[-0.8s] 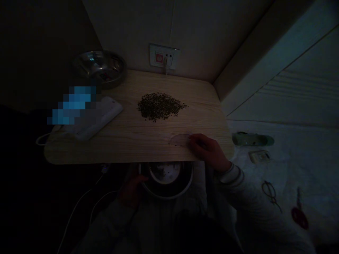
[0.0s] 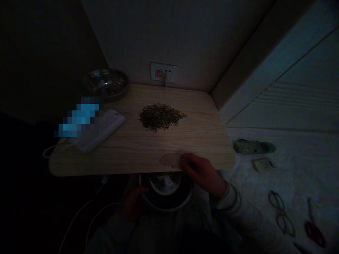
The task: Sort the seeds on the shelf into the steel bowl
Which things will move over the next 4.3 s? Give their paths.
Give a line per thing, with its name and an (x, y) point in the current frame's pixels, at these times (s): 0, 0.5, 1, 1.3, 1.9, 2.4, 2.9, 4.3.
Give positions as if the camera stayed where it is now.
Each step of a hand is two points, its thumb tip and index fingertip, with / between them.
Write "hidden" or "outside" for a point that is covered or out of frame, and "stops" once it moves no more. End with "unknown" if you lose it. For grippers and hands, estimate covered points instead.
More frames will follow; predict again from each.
clear semicircular plastic scraper: (171, 160) (163, 168) (148, 149) (153, 141) (175, 140) (182, 137) (181, 147) (191, 118)
left hand: (150, 187)/(150, 171) (149, 186)/(150, 174) (148, 186)/(148, 173) (147, 186)/(146, 171) (148, 187)/(149, 172) (149, 189)/(149, 172) (150, 188)/(151, 184) (145, 192)/(145, 179)
right hand: (184, 165)/(179, 159) (178, 172)/(174, 169) (156, 156)/(159, 158) (157, 147)/(161, 152) (178, 146)/(181, 152) (189, 142)/(193, 148) (192, 150)/(196, 154) (198, 120)/(199, 124)

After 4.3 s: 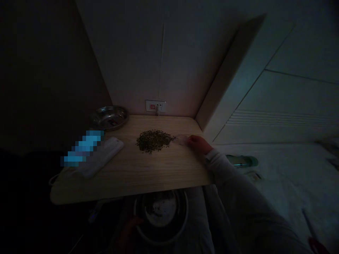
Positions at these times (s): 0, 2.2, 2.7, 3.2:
clear semicircular plastic scraper: (181, 140) (167, 158) (163, 168) (167, 164)
left hand: (142, 218)/(142, 204) (144, 213)/(142, 212) (144, 211)/(145, 210) (145, 212)/(143, 209)
right hand: (187, 141)/(188, 144) (177, 159)/(175, 160) (173, 167)/(171, 168) (177, 165)/(176, 166)

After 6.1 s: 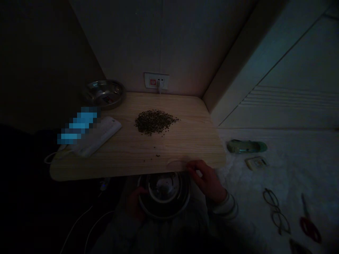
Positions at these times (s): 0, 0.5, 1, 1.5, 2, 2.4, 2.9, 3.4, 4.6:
clear semicircular plastic scraper: (177, 166) (181, 138) (185, 123) (166, 148) (164, 151) (160, 153) (162, 155) (161, 156) (158, 160)
steel bowl: (163, 190) (162, 191) (159, 190) (157, 189) (155, 190) (155, 189) stops
right hand: (190, 169)/(187, 167) (191, 141)/(189, 141) (194, 124)/(192, 125) (178, 148)/(175, 148) (175, 151)/(172, 152) (171, 155)/(169, 155) (173, 155)/(171, 155) (172, 155)/(170, 155) (168, 158)/(166, 159)

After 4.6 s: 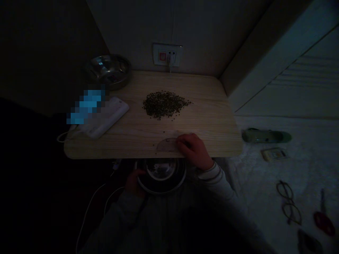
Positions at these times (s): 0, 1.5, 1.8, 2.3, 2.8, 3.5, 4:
clear semicircular plastic scraper: (167, 145) (158, 149) (159, 153) (173, 129) (171, 132) (168, 137) (164, 147)
left hand: (147, 171)/(150, 168) (139, 175)/(142, 174) (141, 174)/(143, 172) (144, 174)/(146, 174) stops
right hand: (178, 144)/(176, 144) (170, 148)/(166, 146) (172, 151)/(168, 149) (184, 132)/(181, 130) (182, 134)/(179, 131) (180, 139)/(175, 136) (175, 147)/(172, 145)

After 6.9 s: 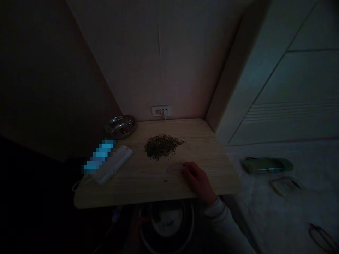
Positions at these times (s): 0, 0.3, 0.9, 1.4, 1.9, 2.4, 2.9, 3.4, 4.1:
clear semicircular plastic scraper: (174, 169) (174, 170) (173, 173) (173, 174) (173, 174) (173, 176) (175, 175) (174, 179) (177, 176)
left hand: (148, 215)/(149, 211) (148, 218)/(147, 219) (151, 216)/(154, 216) (150, 216)/(153, 216) (151, 217)/(155, 215) (151, 218)/(154, 216) (151, 216)/(154, 215) (151, 217)/(154, 217) (151, 217)/(156, 214)
right hand: (185, 170)/(182, 166) (185, 171)/(183, 169) (183, 173)/(181, 170) (182, 175)/(179, 171) (183, 174)/(179, 170) (182, 175)/(179, 172) (183, 175)/(181, 172) (183, 178)/(179, 175) (186, 175)/(183, 172)

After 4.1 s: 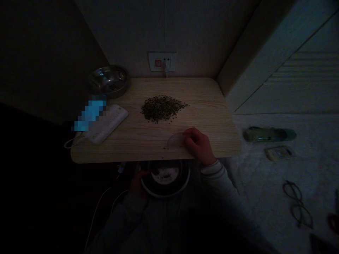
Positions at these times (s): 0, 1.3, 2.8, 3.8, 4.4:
clear semicircular plastic scraper: (176, 140) (173, 143) (167, 153) (176, 131) (195, 111)
left hand: (150, 172)/(154, 170) (150, 172)/(153, 171) (150, 171)/(154, 170) (148, 172)/(149, 172) (147, 172)/(146, 174)
right hand: (186, 139)/(183, 136) (183, 141)/(180, 138) (175, 149)/(174, 148) (184, 132)/(187, 135) (202, 110)/(203, 113)

